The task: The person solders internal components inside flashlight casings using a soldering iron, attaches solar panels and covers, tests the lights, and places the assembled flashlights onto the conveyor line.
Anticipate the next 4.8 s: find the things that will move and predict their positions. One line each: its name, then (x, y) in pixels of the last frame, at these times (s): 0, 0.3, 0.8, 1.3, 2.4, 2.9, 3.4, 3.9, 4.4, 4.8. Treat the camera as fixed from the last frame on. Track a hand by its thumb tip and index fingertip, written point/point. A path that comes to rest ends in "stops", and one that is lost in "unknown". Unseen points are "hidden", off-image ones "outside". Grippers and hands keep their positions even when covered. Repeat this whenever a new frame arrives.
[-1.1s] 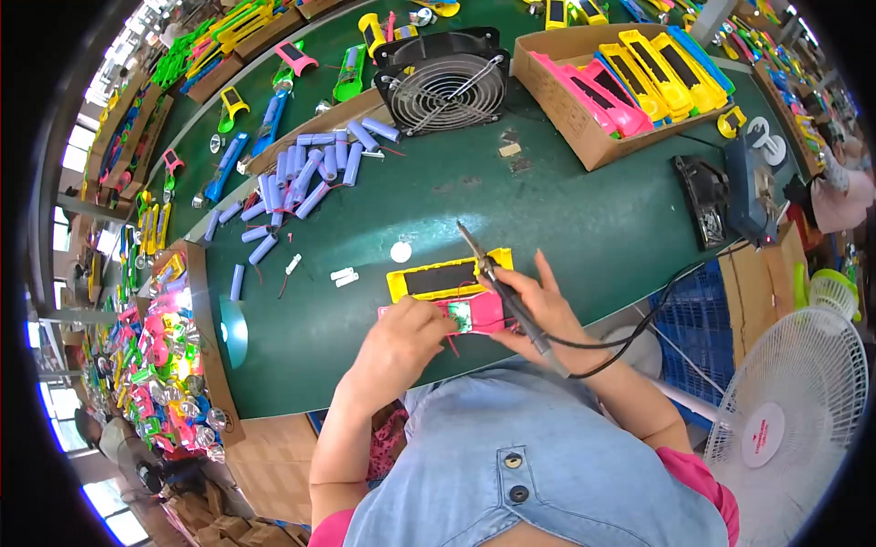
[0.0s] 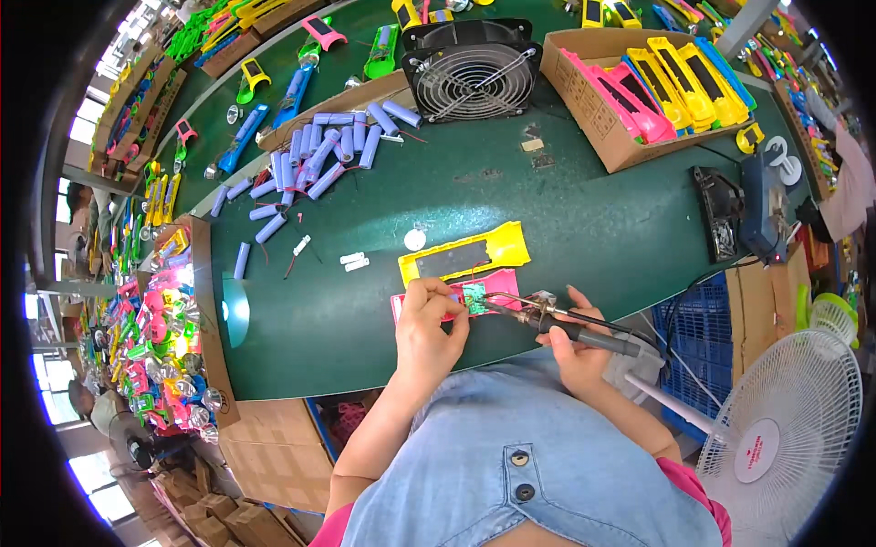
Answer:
soldering iron: (564, 328) (561, 327) (561, 328) (579, 324) (583, 321) (578, 306) (570, 301) (574, 299) (619, 323) (623, 291)
left hand: (460, 313)/(457, 312) (461, 314)/(458, 311) (461, 314)/(458, 311) (458, 311)/(455, 309) (422, 327)/(426, 320) (459, 321)/(466, 311) (462, 322)/(469, 312) (462, 322)/(471, 313) (442, 299)/(446, 279) (400, 292)/(402, 274)
right hand: (549, 333)/(559, 313) (544, 332)/(555, 312) (543, 335)/(552, 315) (559, 332)/(568, 311) (561, 325)/(565, 307) (563, 310)/(563, 294) (557, 308)/(555, 292) (561, 306)/(562, 287) (595, 312)/(601, 296) (607, 282)/(614, 269)

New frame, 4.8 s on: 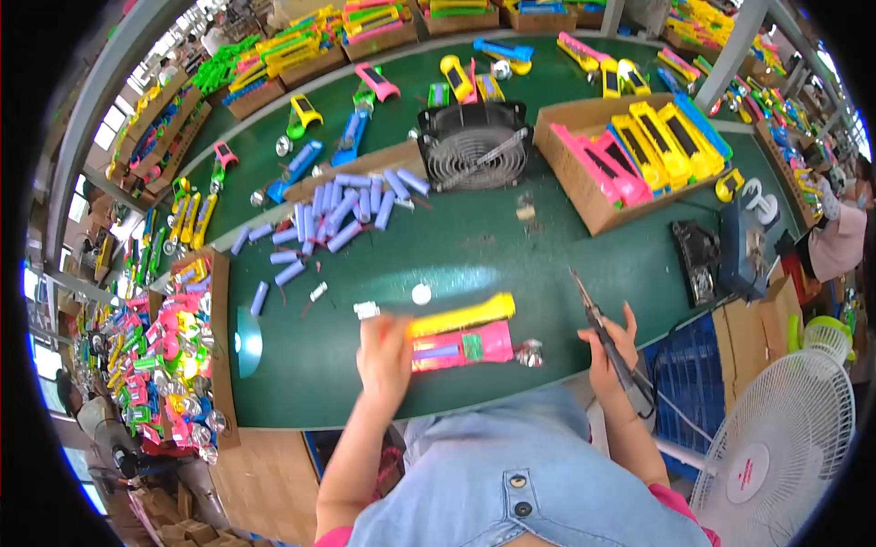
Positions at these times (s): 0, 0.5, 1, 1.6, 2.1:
soldering iron: (605, 339) (596, 343) (595, 354) (601, 351) (677, 152)
pink flashlight casing with battery and circuit board: (454, 349) (396, 211) (407, 107) (417, 104) (417, 104)
yellow cover with solar panel: (454, 319) (372, 199) (397, 104) (404, 100) (404, 100)
blue flashlight casing with battery: (350, 135) (350, 135) (350, 135) (340, 133) (393, 334)
left hand: (403, 342)/(405, 326) (361, 249)/(339, 225) (401, 121)/(380, 118) (347, 118)/(338, 96) (356, 318)/(341, 312)
right hand: (590, 332)/(596, 320) (585, 334)/(589, 326) (579, 344)/(579, 340) (592, 343)/(590, 331) (670, 171)/(675, 136)

